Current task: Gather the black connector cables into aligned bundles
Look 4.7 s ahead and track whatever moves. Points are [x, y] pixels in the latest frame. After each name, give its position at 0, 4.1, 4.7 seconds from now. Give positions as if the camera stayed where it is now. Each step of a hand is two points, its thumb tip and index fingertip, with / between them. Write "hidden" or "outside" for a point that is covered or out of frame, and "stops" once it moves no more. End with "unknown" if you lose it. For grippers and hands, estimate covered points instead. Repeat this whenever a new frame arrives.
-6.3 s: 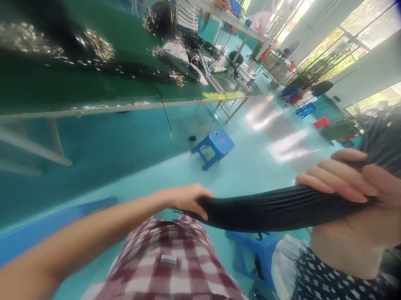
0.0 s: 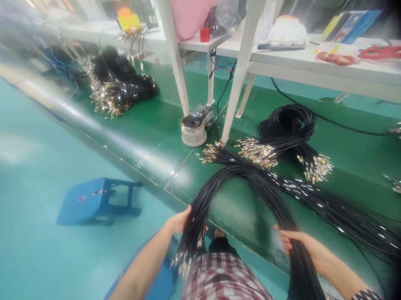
left hand: [194, 205]/[203, 222] [133, 137]/[141, 134] [135, 138]/[143, 131]

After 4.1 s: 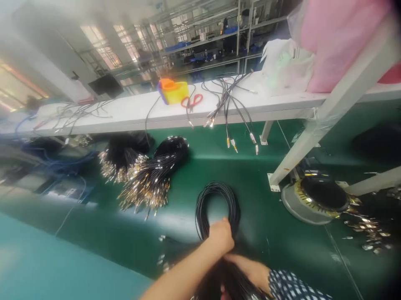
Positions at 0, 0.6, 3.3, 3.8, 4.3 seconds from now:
bundle of black connector cables: hidden hidden [217, 149] [207, 145] outside
left hand: [227, 239]/[225, 222] [239, 243]/[224, 214] [225, 165]/[219, 157] [224, 163]/[218, 157] [397, 260]/[386, 250]

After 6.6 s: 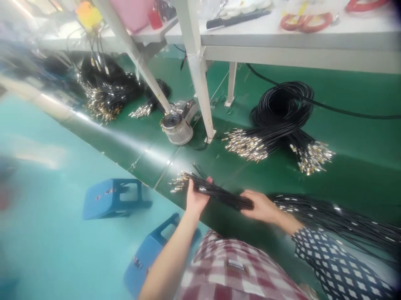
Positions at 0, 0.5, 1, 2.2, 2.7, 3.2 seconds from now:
bundle of black cables with yellow connectors: [301, 212] [337, 224] outside [380, 224] outside outside
left hand: [197, 177]/[204, 178] [233, 186]/[232, 177] unknown
right hand: [244, 209]/[240, 202] [242, 220]/[241, 189] [300, 217]/[297, 205] [318, 208]/[307, 201] [335, 206]/[320, 196] [316, 206]/[304, 196]

